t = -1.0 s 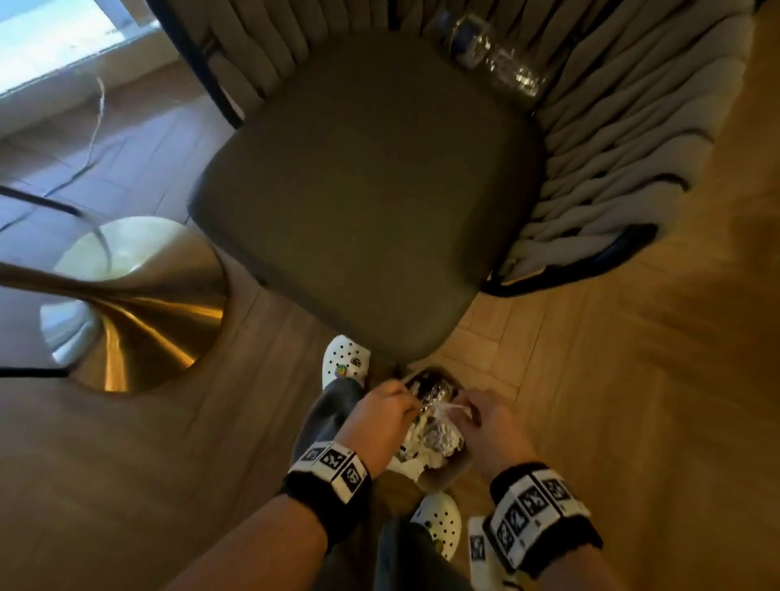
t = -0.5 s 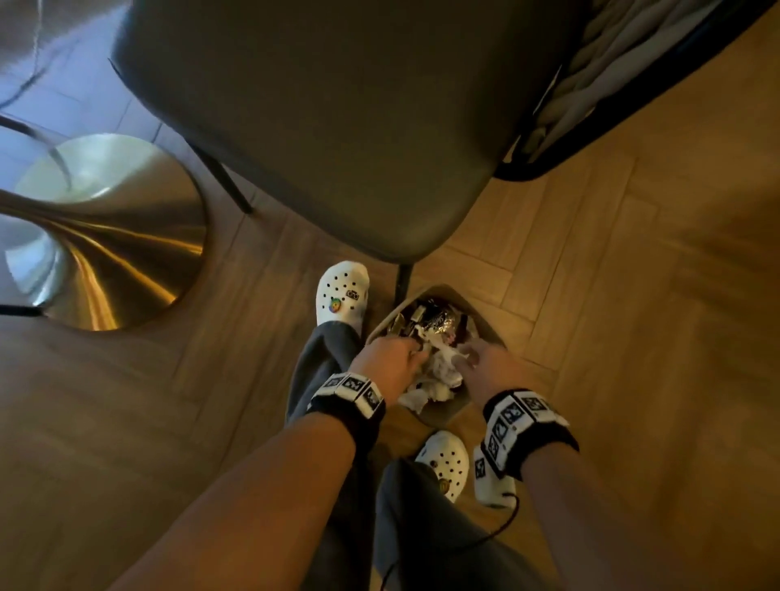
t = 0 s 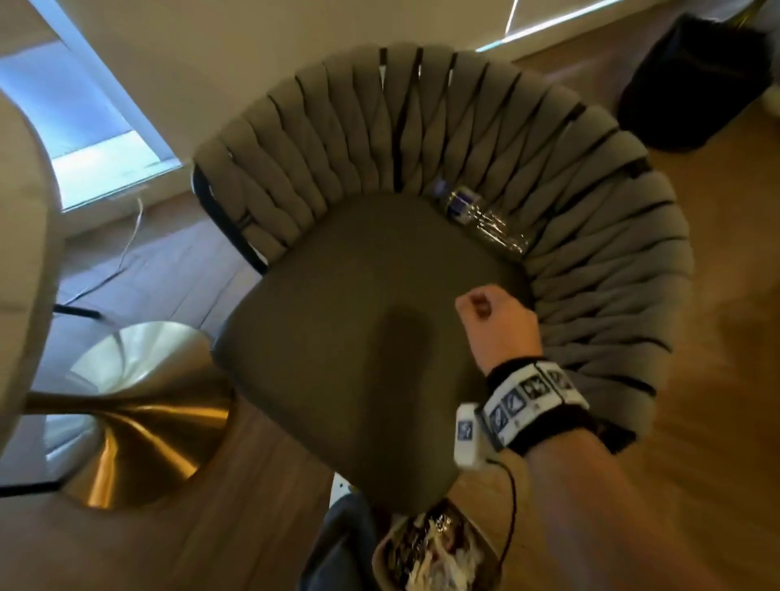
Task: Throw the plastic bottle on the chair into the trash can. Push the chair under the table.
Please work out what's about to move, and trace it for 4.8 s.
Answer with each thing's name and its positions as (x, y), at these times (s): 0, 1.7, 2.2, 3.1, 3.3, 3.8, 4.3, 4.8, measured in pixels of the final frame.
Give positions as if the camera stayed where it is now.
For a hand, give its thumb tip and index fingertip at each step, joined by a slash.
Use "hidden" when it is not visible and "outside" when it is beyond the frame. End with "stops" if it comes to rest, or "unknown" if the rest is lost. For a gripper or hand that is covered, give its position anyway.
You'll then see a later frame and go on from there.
clear plastic bottle: (483, 219) hidden hidden (451, 564) stops
gray woven-back chair: (414, 305) (414, 305) (414, 305) (414, 305) (414, 305) (414, 305) (414, 305) (397, 292)

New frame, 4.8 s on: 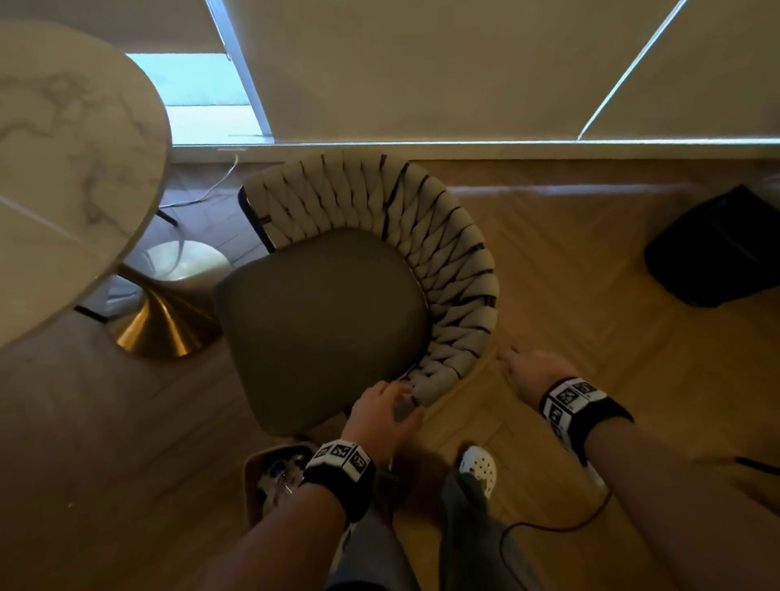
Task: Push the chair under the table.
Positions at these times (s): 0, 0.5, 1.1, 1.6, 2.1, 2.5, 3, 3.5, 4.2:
gray woven-back chair: (356, 305) (348, 306) (317, 295) (285, 310) (286, 312) (288, 311) (275, 305) (261, 295) (259, 296)
left hand: (423, 409)/(412, 391) (431, 399)/(427, 368) (329, 411)/(338, 390) (197, 445)/(213, 417) (340, 422)/(329, 379) (315, 418)/(320, 380) (262, 416)/(270, 385) (260, 381)/(262, 350) (238, 382)/(230, 362)
right hand: (507, 367)/(498, 353) (488, 284)/(468, 275) (433, 323)/(420, 313) (341, 405)/(335, 383) (383, 339)/(350, 310) (379, 324)/(363, 299) (367, 343)/(348, 313) (329, 296)/(312, 270) (322, 304)/(303, 288)

